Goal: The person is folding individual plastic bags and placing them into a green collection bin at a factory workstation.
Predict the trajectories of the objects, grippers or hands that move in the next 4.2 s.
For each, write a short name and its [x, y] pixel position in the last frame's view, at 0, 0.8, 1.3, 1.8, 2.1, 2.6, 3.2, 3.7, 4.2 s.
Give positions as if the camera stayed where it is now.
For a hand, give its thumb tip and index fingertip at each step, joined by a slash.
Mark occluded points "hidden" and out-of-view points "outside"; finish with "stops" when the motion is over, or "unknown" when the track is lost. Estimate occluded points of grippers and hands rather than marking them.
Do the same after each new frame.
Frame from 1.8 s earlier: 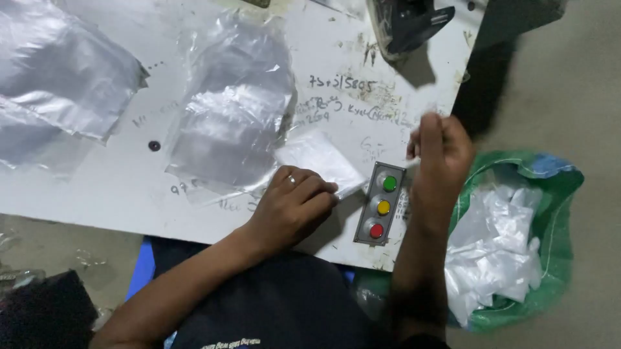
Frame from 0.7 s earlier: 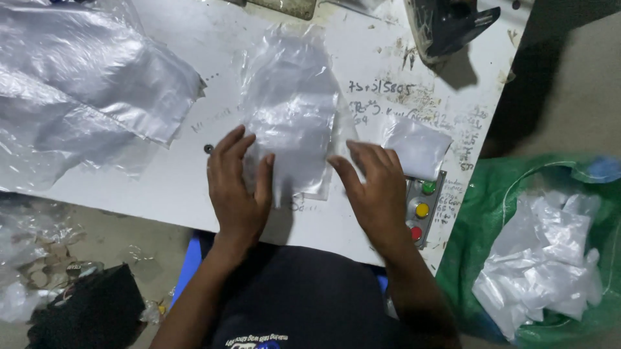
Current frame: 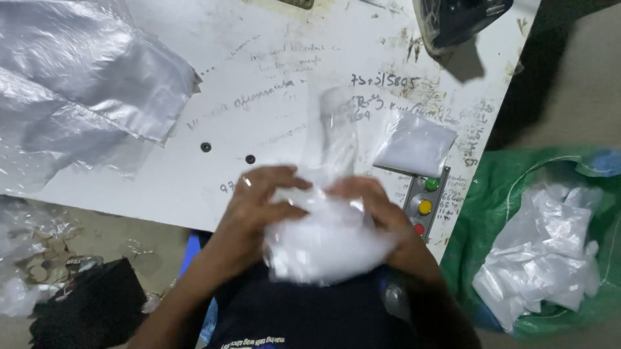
bundle of clear plastic bags: [325, 238] [303, 242] [309, 230] [305, 187] [372, 173] [355, 183] [330, 194] [291, 204] [315, 203]
small clear wrapper bag: hidden hidden hidden hidden hidden [149, 80] [204, 157] [194, 175] [150, 165]
left hand: [305, 230]/[303, 221] [293, 268]/[297, 224] [300, 241]/[288, 231] [306, 184]/[315, 188] [207, 116]/[201, 124] [201, 112]/[139, 101] [184, 160]/[192, 158] [169, 190]/[175, 192] [140, 171]/[130, 176]
right hand: [344, 243]/[339, 193] [321, 241]/[307, 238] [331, 266]/[321, 226] [323, 221]/[332, 171] [356, 185]/[380, 157] [345, 197]/[371, 164] [323, 213]/[332, 190] [299, 211]/[308, 199] [316, 217]/[329, 195]

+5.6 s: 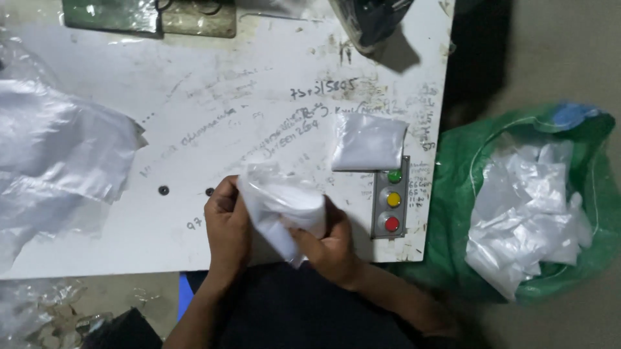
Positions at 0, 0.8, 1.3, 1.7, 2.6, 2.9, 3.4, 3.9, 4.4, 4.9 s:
bundle of clear plastic bags: [283, 208] [255, 192] [284, 154] [274, 170] [270, 234] [274, 229] [234, 196] [253, 193] [290, 210] [362, 134]
small clear wrapper bag: [254, 184] [247, 188] [285, 153] [274, 170] [270, 234] [274, 229] [234, 196] [253, 193] [290, 210] [362, 134]
left hand: [249, 181]/[256, 191] [320, 226]/[310, 218] [278, 182]/[288, 152] [264, 171]/[269, 149] [260, 213]/[257, 210] [261, 205]/[254, 209] [242, 215]/[237, 224] [275, 213]/[270, 220] [279, 209]/[271, 211] [272, 189]/[268, 190]
right hand: [286, 225]/[290, 199] [312, 241]/[297, 234] [319, 163]/[310, 152] [294, 163]/[279, 146] [281, 214]/[284, 208] [278, 206]/[282, 192] outside [373, 63]/[382, 82] [288, 194]/[314, 182] [369, 147]/[366, 108]

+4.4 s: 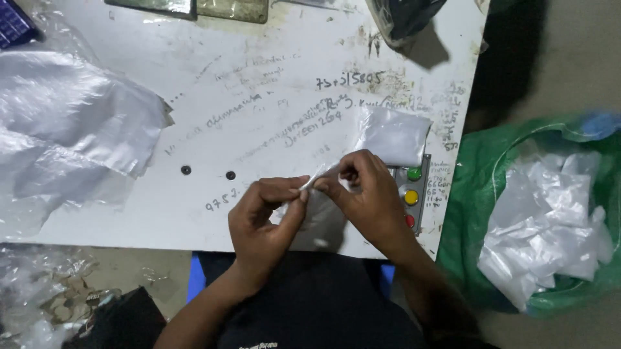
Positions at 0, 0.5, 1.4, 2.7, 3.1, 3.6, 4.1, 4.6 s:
folded plastic bag packet: [392, 136] [386, 143] [532, 216] hidden hidden hidden hidden hidden
bundle of clear plastic bags: [315, 199] [388, 130] [538, 212] hidden hidden hidden hidden hidden
small clear wrapper bag: [315, 199] [388, 130] [538, 212] hidden hidden hidden hidden hidden
bundle of clear plastic bags: hidden hidden hidden outside [380, 111] [307, 209] [295, 262] [340, 178]
bundle of clear plastic bags: hidden hidden hidden hidden [214, 86] [260, 131] stops
left hand: [306, 196]/[298, 198] [297, 178]/[292, 178] [300, 181]/[300, 179] unknown
right hand: [314, 183]/[339, 174] [394, 143]/[395, 104] [502, 228]/[524, 201] outside [391, 126]/[419, 106] [364, 274]/[346, 258] [316, 260]/[301, 260] [333, 213]/[336, 197]

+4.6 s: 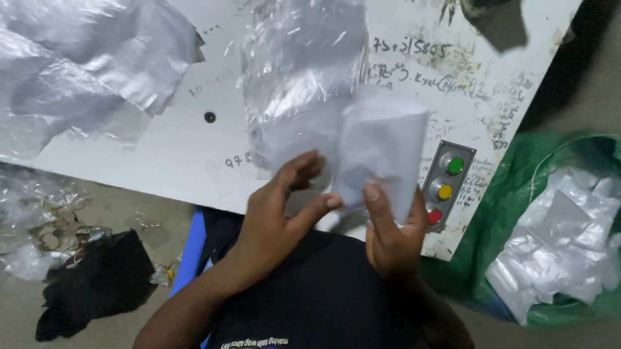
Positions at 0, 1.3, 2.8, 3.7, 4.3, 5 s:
bundle of clear plastic bags: [383, 155] [390, 171] [358, 175] [358, 185] [311, 205] [310, 198]
small clear wrapper bag: hidden [165, 63] [135, 156] [133, 157] [188, 180] [239, 185]
left hand: [334, 193]/[315, 160] [166, 78]/[163, 81] [97, 166]/[96, 159] [152, 146]/[148, 157] [230, 179]/[206, 183] [300, 174]/[291, 176]
right hand: [368, 192]/[375, 175] [380, 178]/[399, 146] [345, 189]/[362, 157] [345, 191]/[361, 160] [310, 214]/[310, 171] [297, 184]/[291, 162]

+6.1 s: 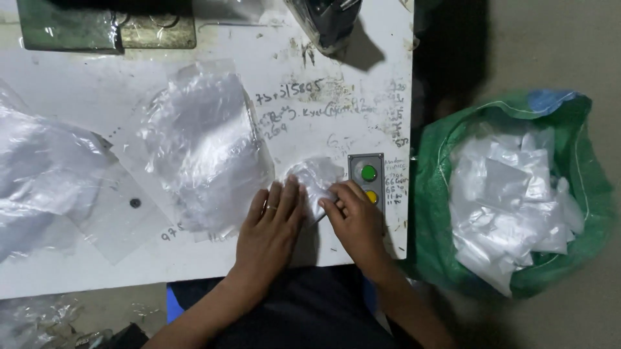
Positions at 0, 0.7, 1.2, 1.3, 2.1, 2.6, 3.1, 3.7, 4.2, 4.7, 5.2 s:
bundle of clear plastic bags: [312, 184] [301, 237] [298, 234] [299, 234] [285, 165] [289, 162] [356, 177] [347, 149] stops
bundle of clear plastic bags: [206, 147] [206, 147] [206, 147] [206, 147] [206, 147] [206, 147] [206, 147] [224, 160] [250, 258] [256, 263] [231, 244]
small clear wrapper bag: [312, 184] [301, 237] [298, 234] [299, 234] [285, 165] [289, 162] [356, 177] [347, 149] stops
left hand: [304, 211]/[302, 189] [293, 216]/[288, 208] [285, 207]/[277, 203] [285, 206]/[276, 204] [292, 190]/[289, 197] [309, 185]/[303, 188] [238, 197]/[232, 195] [219, 163]/[196, 159] [237, 270]/[227, 296] [254, 273]/[235, 251] [214, 254]/[210, 223]
right hand: [320, 199]/[325, 190] [311, 221]/[312, 205] [306, 213]/[303, 208] [304, 212]/[300, 204] outside/[355, 8] [326, 164]/[333, 187] [340, 171]/[355, 152] [240, 179]/[267, 129] [301, 230]/[303, 206] [267, 273]/[254, 246] [235, 271]/[240, 213]

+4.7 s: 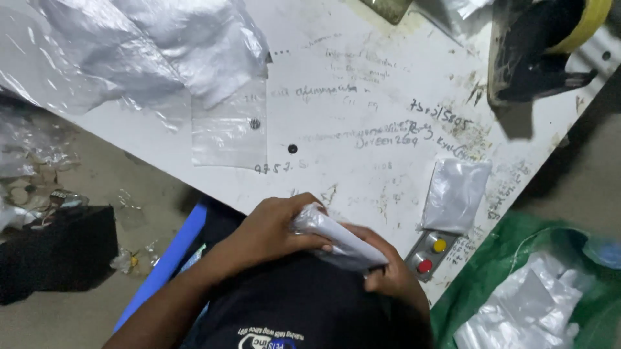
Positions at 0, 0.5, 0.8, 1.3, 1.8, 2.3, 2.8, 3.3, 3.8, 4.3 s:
bundle of clear plastic bags: [338, 239] [339, 213] [389, 196] [390, 200] [370, 198] [362, 192] [355, 191] [331, 162] [387, 152] [353, 142]
small clear wrapper bag: [229, 126] [229, 126] [229, 126] [219, 141] [229, 148] [305, 149] [302, 135] [306, 148] [365, 148] [342, 141]
left hand: [330, 246]/[321, 217] [330, 215]/[335, 184] [270, 174]/[259, 165] [259, 153]/[253, 151] [244, 143]/[240, 142] [334, 153]/[332, 167] [360, 178]/[351, 176] [346, 204]/[339, 201] [371, 173]/[388, 159] [349, 127]/[346, 127]
right hand: [369, 261]/[340, 222] [350, 243]/[355, 189] [370, 204]/[370, 188] [373, 210]/[395, 184] [354, 212]/[362, 196] [358, 210]/[364, 195] [376, 193]/[387, 169] [374, 218]/[376, 214] [406, 179]/[407, 166] [384, 149]/[380, 130]

